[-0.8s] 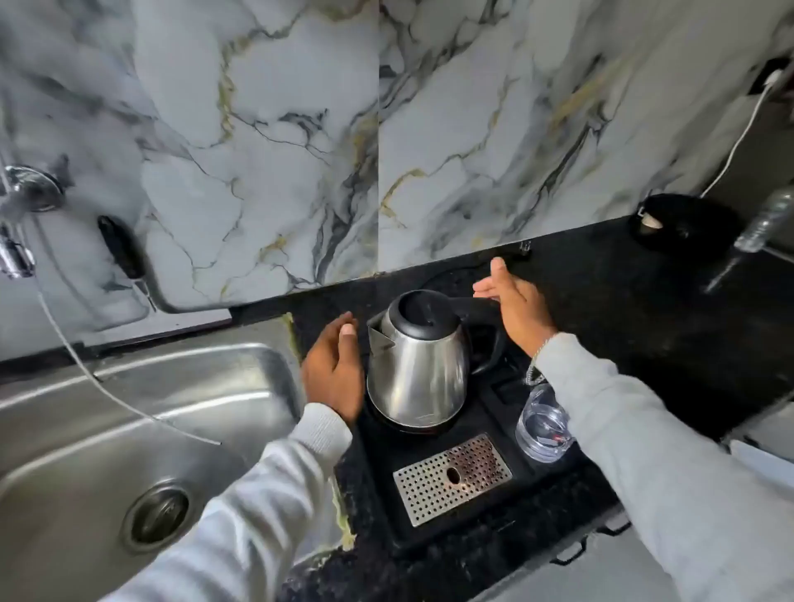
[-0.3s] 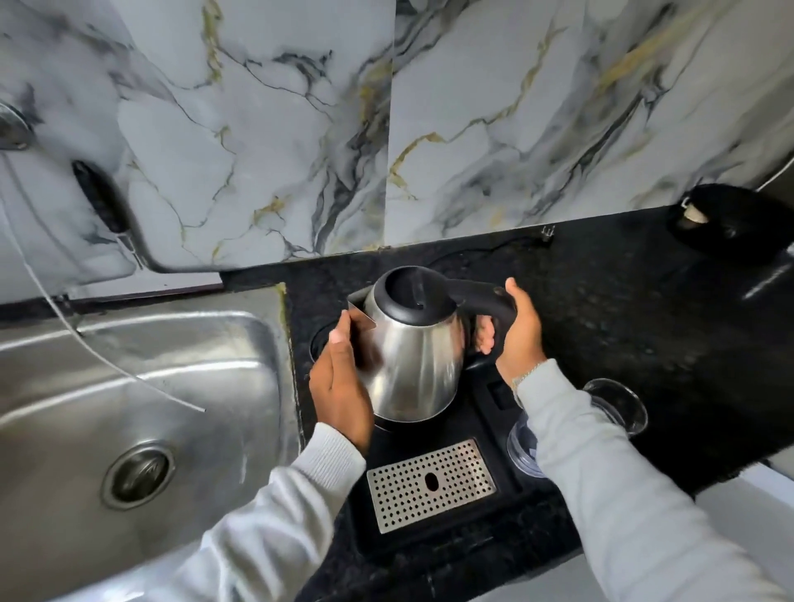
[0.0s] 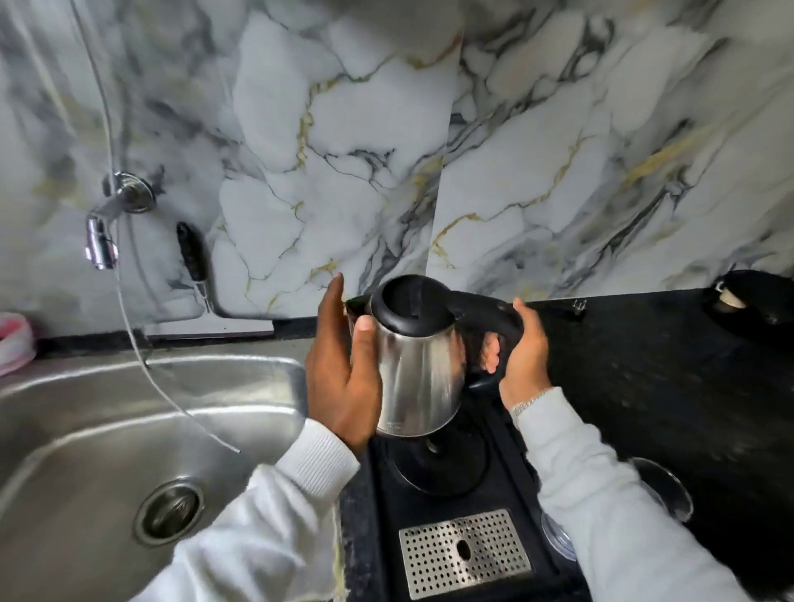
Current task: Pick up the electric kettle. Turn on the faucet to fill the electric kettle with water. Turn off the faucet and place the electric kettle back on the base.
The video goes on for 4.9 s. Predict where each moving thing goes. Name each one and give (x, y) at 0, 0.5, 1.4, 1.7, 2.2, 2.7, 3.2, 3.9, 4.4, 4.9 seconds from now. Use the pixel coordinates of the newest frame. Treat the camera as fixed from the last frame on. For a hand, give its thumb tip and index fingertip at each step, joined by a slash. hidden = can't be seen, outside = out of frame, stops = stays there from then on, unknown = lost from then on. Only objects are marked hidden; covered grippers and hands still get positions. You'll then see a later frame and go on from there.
stainless steel electric kettle: (416, 360) (199, 401) (119, 366) (118, 354) (117, 341) (119, 344) (120, 346) (120, 365) (193, 367) (396, 392)
left hand: (364, 317)/(346, 279) (203, 356)/(189, 336) (137, 272)/(90, 183) (64, 232)/(55, 224) (91, 257)/(96, 249) (90, 259)/(98, 250) (104, 232)/(91, 237) (87, 334)/(76, 274) (113, 334)/(147, 325) (331, 342)/(360, 352)
right hand: (514, 300)/(495, 340) (315, 333)/(301, 379) (223, 320)/(198, 352) (231, 316)/(205, 343) (218, 301)/(201, 323) (219, 301)/(203, 323) (220, 299)/(202, 323) (236, 298)/(222, 332) (313, 295)/(293, 330) (493, 331)/(476, 358)

